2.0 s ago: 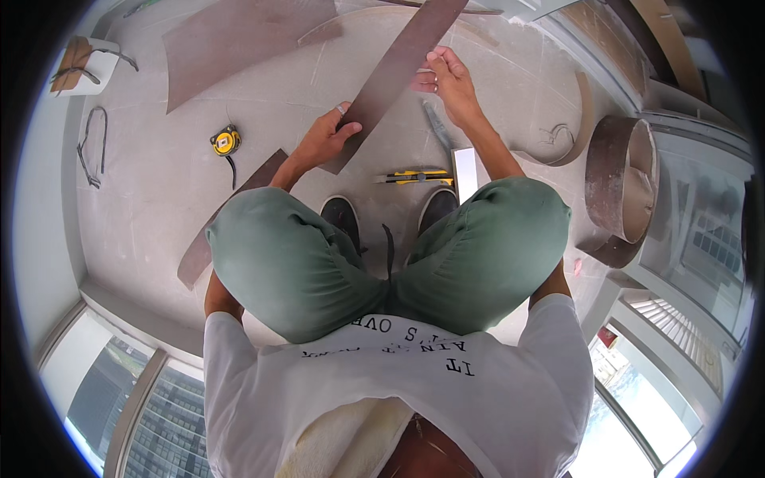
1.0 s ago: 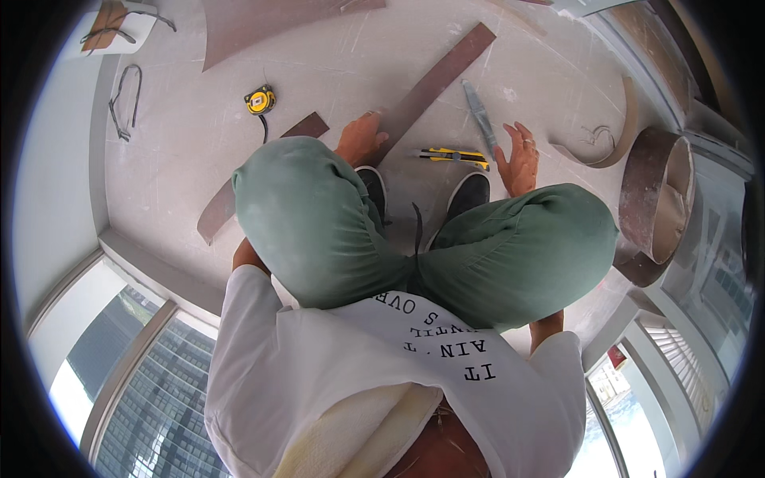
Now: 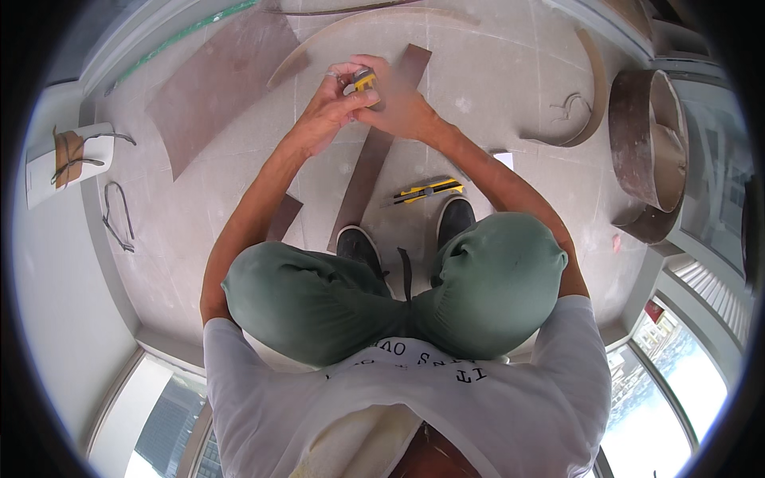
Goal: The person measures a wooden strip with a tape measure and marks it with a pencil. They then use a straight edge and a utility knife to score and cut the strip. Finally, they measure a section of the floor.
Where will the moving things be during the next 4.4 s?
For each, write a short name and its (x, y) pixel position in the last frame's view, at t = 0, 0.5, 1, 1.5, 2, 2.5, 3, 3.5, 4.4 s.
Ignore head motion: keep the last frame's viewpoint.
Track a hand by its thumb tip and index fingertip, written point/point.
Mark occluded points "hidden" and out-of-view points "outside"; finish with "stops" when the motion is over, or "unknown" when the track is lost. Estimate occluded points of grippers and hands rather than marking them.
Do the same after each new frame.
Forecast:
yellow and black tape measure: (365, 84) (468, 69) (477, 82) (478, 86) (477, 88) (478, 84) (486, 85) stops
yellow pencil: hidden hidden hidden hidden hidden hidden hidden (501, 64) (447, 70)
left hand: (370, 89)/(364, 71) (393, 42)/(387, 43) (409, 49)/(402, 45) (412, 59)/(407, 46) stops
right hand: (350, 114)/(357, 63) (461, 85)/(458, 52) (467, 95)/(473, 74) (469, 96)/(475, 77) (469, 100)/(476, 76) (468, 90)/(478, 74) (615, 113)/(567, 83) (468, 61)/(467, 54) (438, 66)/(437, 61)

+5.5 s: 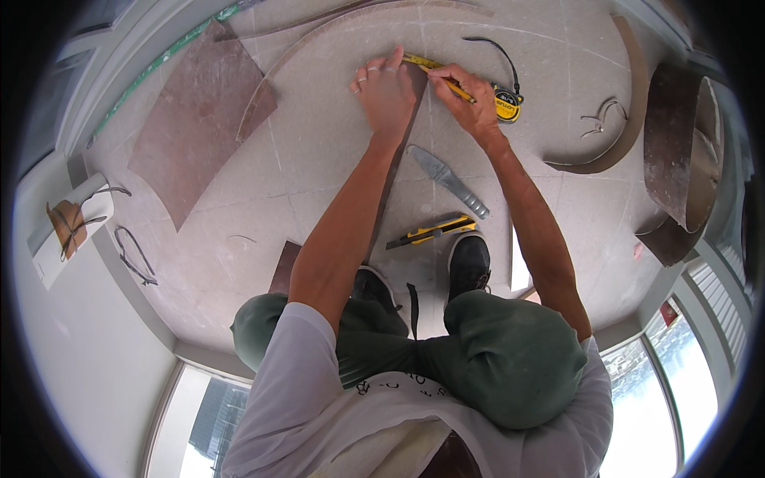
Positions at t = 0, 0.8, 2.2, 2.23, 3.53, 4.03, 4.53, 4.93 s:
yellow and black tape measure: (506, 106) (506, 106) (442, 217) (444, 216) (451, 181) (457, 189) (448, 198) (421, 217)
yellow pencil: (448, 84) (458, 89) (419, 228) stops
left hand: (403, 69)/(401, 50) (402, 69)/(400, 49) (373, 207)/(376, 183) (374, 207)/(377, 182) (375, 196)/(377, 171) (375, 192)/(380, 165) (417, 202)/(421, 174) (423, 219)/(424, 188)
right hand: (437, 83)/(437, 75) (441, 82)/(440, 75) (434, 215)/(437, 204) (434, 213)/(437, 203) (440, 185)/(445, 173) (468, 126)/(471, 106) (448, 213)/(445, 183) (410, 239)/(414, 193)

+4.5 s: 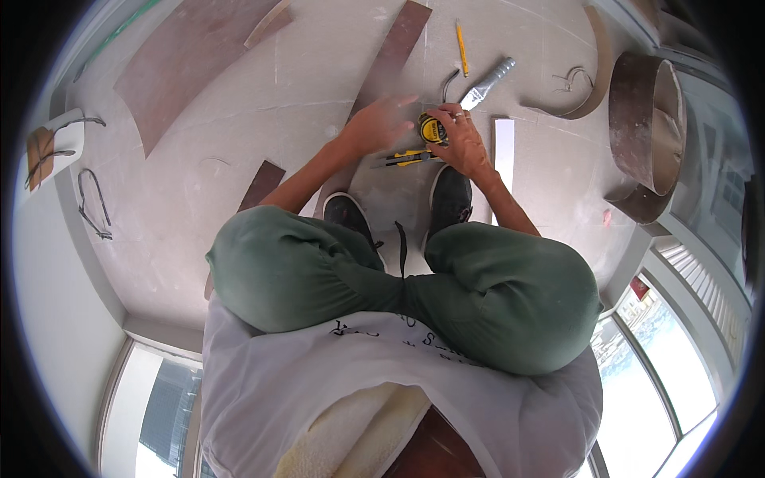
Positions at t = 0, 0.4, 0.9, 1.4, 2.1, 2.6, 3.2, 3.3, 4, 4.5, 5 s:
yellow and black tape measure: (433, 129) (413, 129) (453, 131) (461, 136) stops
yellow pencil: (461, 48) (461, 48) (461, 48) (461, 48) (463, 51) (439, 102) (412, 102) stops
left hand: (405, 126)/(411, 101) (415, 132)/(414, 110) (353, 77)/(350, 77) (366, 86)/(362, 81) (361, 83)/(367, 82) stops
right hand: (432, 145)/(432, 113) (400, 153)/(411, 100) (442, 140)/(456, 111) (451, 143)/(464, 117) (459, 50)/(466, 38) (416, 106)/(415, 104) (398, 109)/(398, 104) stops

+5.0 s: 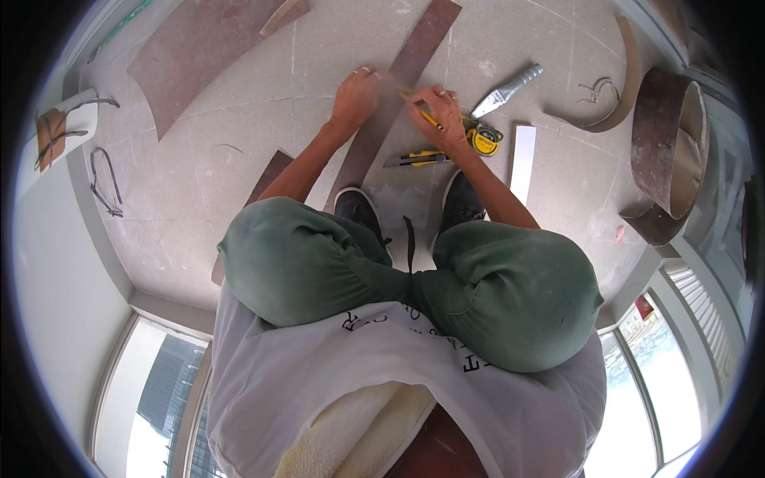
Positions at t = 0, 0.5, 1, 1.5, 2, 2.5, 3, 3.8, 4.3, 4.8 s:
yellow and black tape measure: (484, 140) (484, 140) (484, 140) (473, 131) (474, 137) (539, 178) (501, 168) (484, 157) stops
yellow pencil: (423, 112) (423, 112) (442, 109) (473, 128) (482, 131) (567, 166) (512, 151) (480, 141) (486, 143) (479, 144)
left hand: (381, 80)/(385, 79) (380, 79)/(384, 79) (381, 79)/(385, 78) (378, 81)/(379, 70) (361, 136)/(355, 123) (395, 75)/(392, 64) (400, 85)/(397, 75) (391, 112)/(383, 101) stops
right hand: (414, 108)/(414, 103) (413, 107)/(413, 103) (427, 105)/(428, 99) (466, 121)/(471, 114) (479, 116)/(479, 112) (546, 143)/(543, 140) (501, 137)/(503, 135) (480, 140)/(478, 125) stops

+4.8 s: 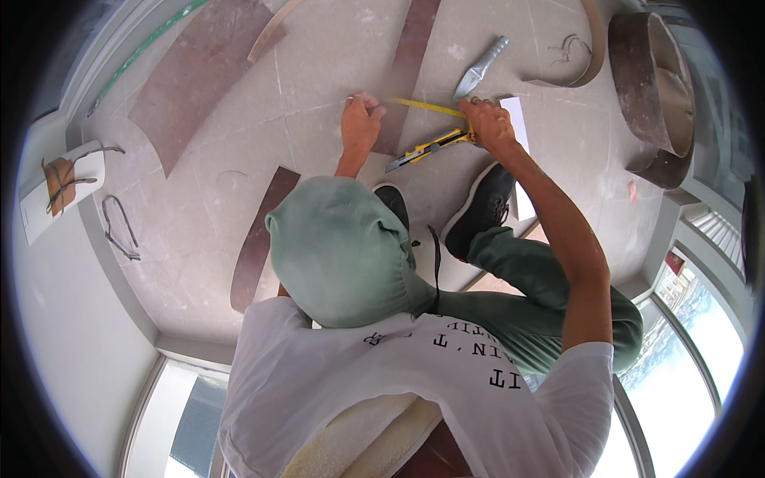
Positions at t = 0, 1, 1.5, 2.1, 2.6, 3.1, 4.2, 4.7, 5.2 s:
yellow pencil: (469, 124) (468, 125) (459, 110) (432, 119) (430, 119) (428, 118) (429, 117) (429, 117) (480, 108)
right hand: (473, 118)/(468, 111) (473, 119)/(468, 111) (446, 102)/(446, 92) (416, 112)/(416, 109) (413, 111)/(413, 107) (412, 111)/(413, 107) (411, 112)/(412, 107) (410, 111)/(413, 107) (456, 96)/(459, 87)

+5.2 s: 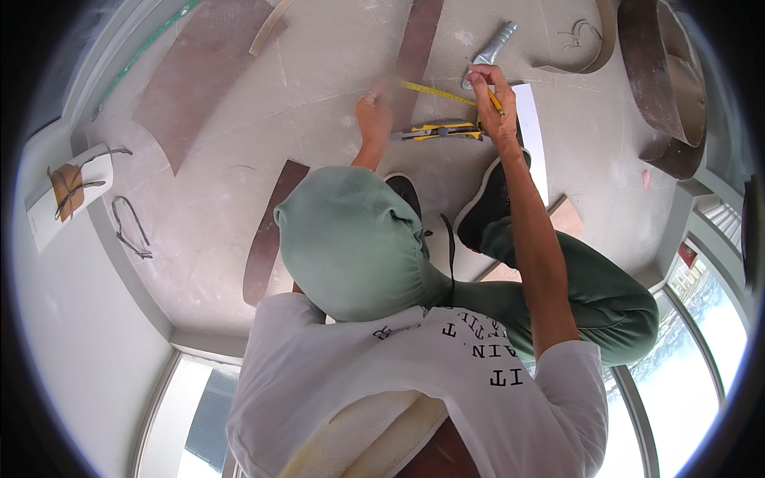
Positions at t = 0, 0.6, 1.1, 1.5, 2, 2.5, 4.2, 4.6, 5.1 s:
long brown wooden strip: (416, 45) (416, 45) (416, 45) (407, 70) (404, 78) (402, 71) (399, 86) stops
yellow and black tape measure: (490, 119) (486, 116) (570, 115) (569, 132) stops
yellow pencil: (491, 96) (487, 120) (568, 111) (507, 26) outside (544, 90) (559, 82) stops
white straight edge board: (532, 141) (532, 141) (532, 141) (532, 141) (532, 141) (532, 141) (403, 37) (406, 23) (405, 25)
left hand: (385, 96)/(385, 83) (385, 100)/(382, 82) (364, 143)/(367, 126) (360, 153)/(361, 139) (355, 169)/(356, 156) (351, 170)/(349, 162) (395, 73)/(377, 46) (401, 63)/(377, 36) (401, 62)/(379, 36)
right hand: (466, 84)/(469, 75) (478, 117)/(488, 96) (561, 114)/(570, 103) (502, 26)/(504, 20) outside (548, 111)/(549, 95) (411, 50)/(418, 37) (411, 56)/(417, 35) (422, 50)/(421, 33)

